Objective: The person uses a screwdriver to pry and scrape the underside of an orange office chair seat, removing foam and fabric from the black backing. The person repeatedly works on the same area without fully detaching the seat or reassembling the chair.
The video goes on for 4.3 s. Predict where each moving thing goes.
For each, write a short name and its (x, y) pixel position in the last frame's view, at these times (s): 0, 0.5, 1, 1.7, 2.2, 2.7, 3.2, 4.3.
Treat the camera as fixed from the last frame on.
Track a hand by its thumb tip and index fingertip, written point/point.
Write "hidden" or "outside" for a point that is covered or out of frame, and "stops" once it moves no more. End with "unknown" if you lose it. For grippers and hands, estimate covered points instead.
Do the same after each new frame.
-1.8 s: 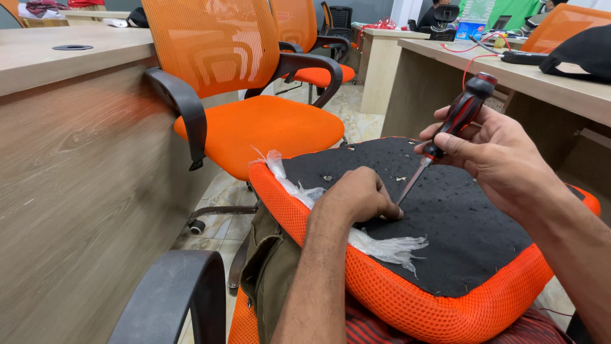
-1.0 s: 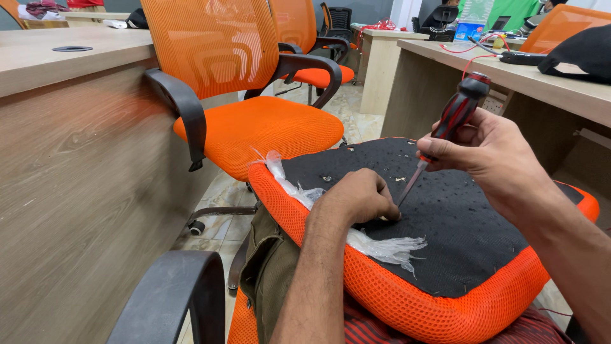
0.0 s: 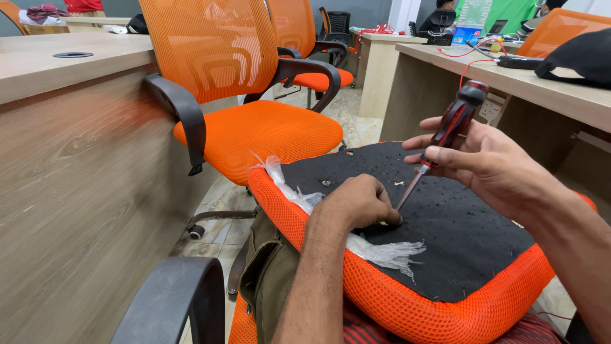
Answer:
red and black screwdriver: (444, 138) (442, 136) (443, 136) (457, 144) (457, 143) (455, 141) (454, 142) (445, 137)
right hand: (426, 150)/(419, 124) (432, 150)/(419, 125) (430, 154)/(424, 137) (437, 154)/(431, 139) (434, 148)/(427, 127) (434, 141)/(434, 128) (434, 145)/(435, 131) (436, 153)/(434, 138)

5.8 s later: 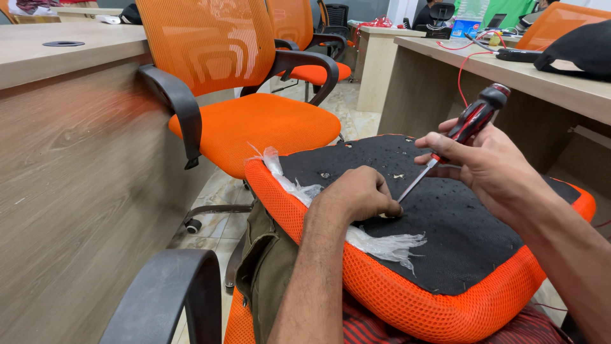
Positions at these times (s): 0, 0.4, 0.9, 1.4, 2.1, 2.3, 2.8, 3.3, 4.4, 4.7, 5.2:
red and black screwdriver: (457, 138) (436, 125) (414, 112) (424, 125) (423, 126) (420, 123) (427, 126) (431, 128) (451, 134) (426, 127) (420, 125)
left hand: (396, 217)/(383, 209) (428, 135)/(389, 107) (437, 39)/(422, 78) (477, 74)/(433, 82) (466, 87)/(416, 99) (450, 84)/(418, 94) (469, 87)/(430, 110) (415, 88)/(437, 123) (462, 97)/(446, 129) (460, 102)/(422, 127) (435, 128)/(407, 117)
right hand: (436, 139)/(441, 131) (423, 139)/(419, 133) (401, 210)/(402, 202) (398, 204)/(406, 203) (396, 206)/(406, 206) (397, 209)/(409, 198) (398, 211)/(406, 198) (398, 211)/(401, 200) (395, 203)/(400, 201) (398, 206)/(403, 206) (398, 201)/(390, 198)

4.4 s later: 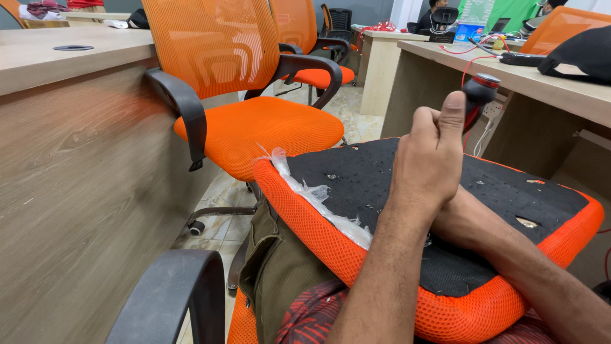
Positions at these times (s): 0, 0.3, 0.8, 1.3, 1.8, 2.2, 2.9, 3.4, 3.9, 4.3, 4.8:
red and black screwdriver: (454, 136) (429, 129) (424, 127) (433, 132) (444, 135) (476, 157) (470, 157) (475, 150) (433, 127) (438, 131) (438, 132)
left hand: (465, 99)/(449, 131) (464, 104)/(425, 129) (439, 130)/(411, 119) (444, 150)/(423, 150) (441, 171)/(422, 168) (406, 210)/(401, 200) (390, 213)/(391, 208) (393, 209)/(392, 200) stops
right hand: (398, 204)/(404, 203) (401, 208)/(406, 208) (401, 202)/(394, 200) (413, 204)/(414, 205) (464, 135)/(455, 114) (469, 138)/(465, 138) (463, 151)/(466, 139) (463, 149)/(454, 135) (420, 130)/(430, 117) (418, 143)/(431, 123) (432, 138)/(425, 112)

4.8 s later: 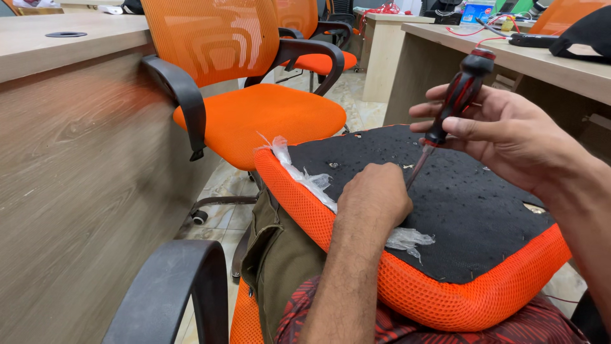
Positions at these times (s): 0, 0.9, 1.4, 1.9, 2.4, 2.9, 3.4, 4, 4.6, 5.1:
red and black screwdriver: (446, 118) (460, 126) (456, 120) (451, 119) (461, 124) (453, 122) (457, 121) (459, 123) (461, 126) (464, 127)
right hand: (440, 124)/(432, 97) (447, 119)/(455, 112) (451, 125)/(439, 97) (444, 121)/(446, 113) (450, 113)/(453, 94) (455, 128)/(442, 99) (450, 119)/(452, 108) (463, 125)/(448, 100) (453, 122)/(457, 113) (456, 122)/(456, 109)

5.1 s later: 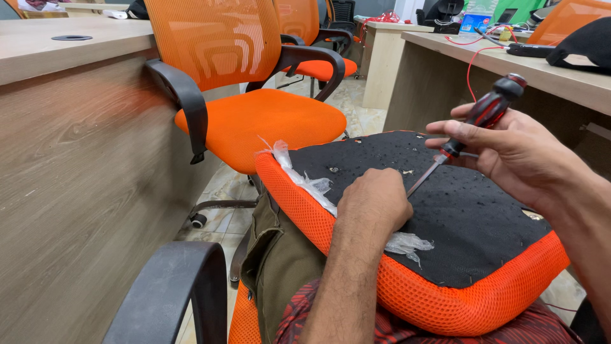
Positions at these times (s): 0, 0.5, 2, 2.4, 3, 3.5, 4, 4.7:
red and black screwdriver: (465, 133) (459, 132) (457, 129) (458, 129) (462, 132) (462, 131) (460, 132) (472, 145)
right hand: (457, 128)/(456, 115) (457, 133)/(453, 110) (441, 138)/(450, 127) (442, 137)/(448, 125) (445, 130)/(447, 116) (445, 136)/(438, 109) (447, 132)/(449, 110) (457, 143)/(448, 137)

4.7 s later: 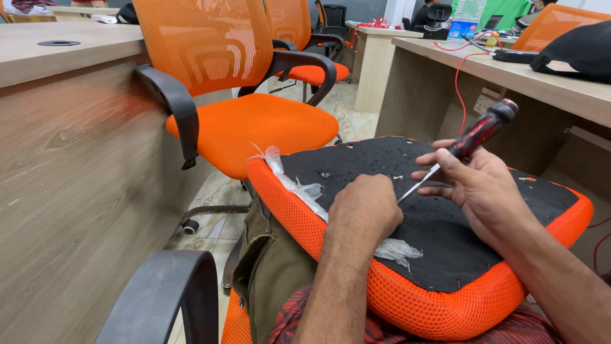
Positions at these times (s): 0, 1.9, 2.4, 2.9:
red and black screwdriver: (459, 150) (469, 163) stops
right hand: (444, 147)/(436, 142) (469, 148)/(449, 161) (470, 148)/(453, 158) (470, 148)/(453, 157)

